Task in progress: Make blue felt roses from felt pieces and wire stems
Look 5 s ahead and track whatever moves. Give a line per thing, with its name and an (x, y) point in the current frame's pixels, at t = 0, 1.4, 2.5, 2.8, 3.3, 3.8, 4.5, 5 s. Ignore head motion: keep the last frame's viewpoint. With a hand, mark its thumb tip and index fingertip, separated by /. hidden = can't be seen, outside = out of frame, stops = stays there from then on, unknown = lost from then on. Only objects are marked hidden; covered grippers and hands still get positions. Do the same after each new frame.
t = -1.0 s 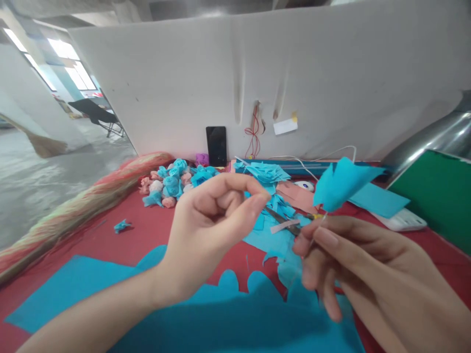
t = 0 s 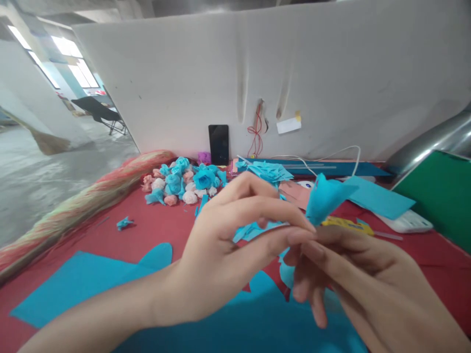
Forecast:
blue felt rose on wire stem: (324, 200) (329, 196) (320, 201) (315, 204) (323, 197) (326, 196) (314, 206) (309, 207)
left hand: (303, 228)/(309, 241) (286, 226)/(296, 238) (304, 228)/(304, 224) (302, 231)/(303, 236) (312, 250)/(320, 267) (293, 237)/(304, 241) (289, 226)/(295, 230) (282, 224)/(290, 235)
right hand: (301, 247)/(299, 250) (300, 238)/(298, 243) (297, 242)/(286, 242) (303, 240)/(277, 239) (305, 247)/(306, 245) (312, 231)/(285, 236) (304, 237)/(276, 241) (285, 250)/(285, 254)

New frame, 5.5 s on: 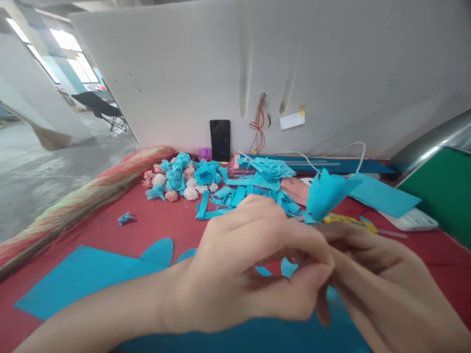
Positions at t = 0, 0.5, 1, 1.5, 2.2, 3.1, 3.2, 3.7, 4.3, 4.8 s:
blue felt rose on wire stem: (325, 195) (327, 197) (323, 197) (312, 199) (323, 189) (337, 183) (339, 182) (359, 169) (377, 159) (349, 162)
right hand: (302, 245)/(303, 245) (300, 248)/(299, 246) (298, 252)/(293, 250) (297, 251)/(299, 251) (317, 221)/(290, 229) (311, 228)/(312, 232) (312, 225)/(312, 230) (340, 210)/(323, 221) (344, 202)/(335, 212) (326, 200)/(321, 214)

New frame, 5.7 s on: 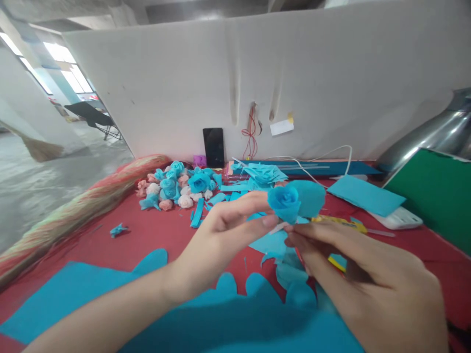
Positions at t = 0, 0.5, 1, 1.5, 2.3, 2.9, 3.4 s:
blue felt rose on wire stem: (288, 202) (291, 202) (298, 208) (297, 213) (300, 213) (296, 220) (290, 221)
left hand: (281, 220)/(296, 232) (289, 221)/(292, 233) (296, 231)/(299, 246) (287, 229)/(305, 237) (292, 232)/(301, 240) (302, 253)/(297, 242) (308, 266)/(293, 243)
right hand: (296, 236)/(290, 240) (296, 239)/(289, 241) (289, 247)/(281, 250) (288, 254)/(277, 260) (289, 255)/(274, 248) (284, 259)/(273, 262) (289, 262)/(284, 274)

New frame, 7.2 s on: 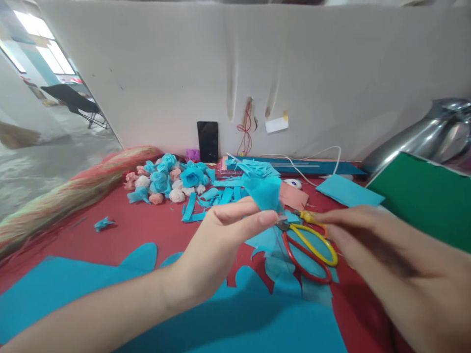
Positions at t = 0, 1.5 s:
blue felt rose on wire stem: (263, 192) (296, 229)
left hand: (275, 211)/(233, 238) (318, 264)/(326, 277)

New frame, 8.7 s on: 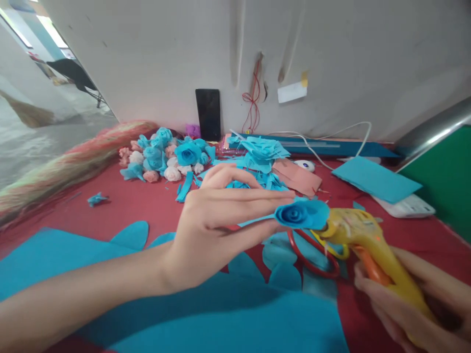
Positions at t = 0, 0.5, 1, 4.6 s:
blue felt rose on wire stem: (299, 214) (276, 179) (290, 187) (276, 182)
left hand: (279, 224)/(293, 216) (265, 194)/(282, 209) (269, 199)/(273, 226) (304, 224)/(268, 247)

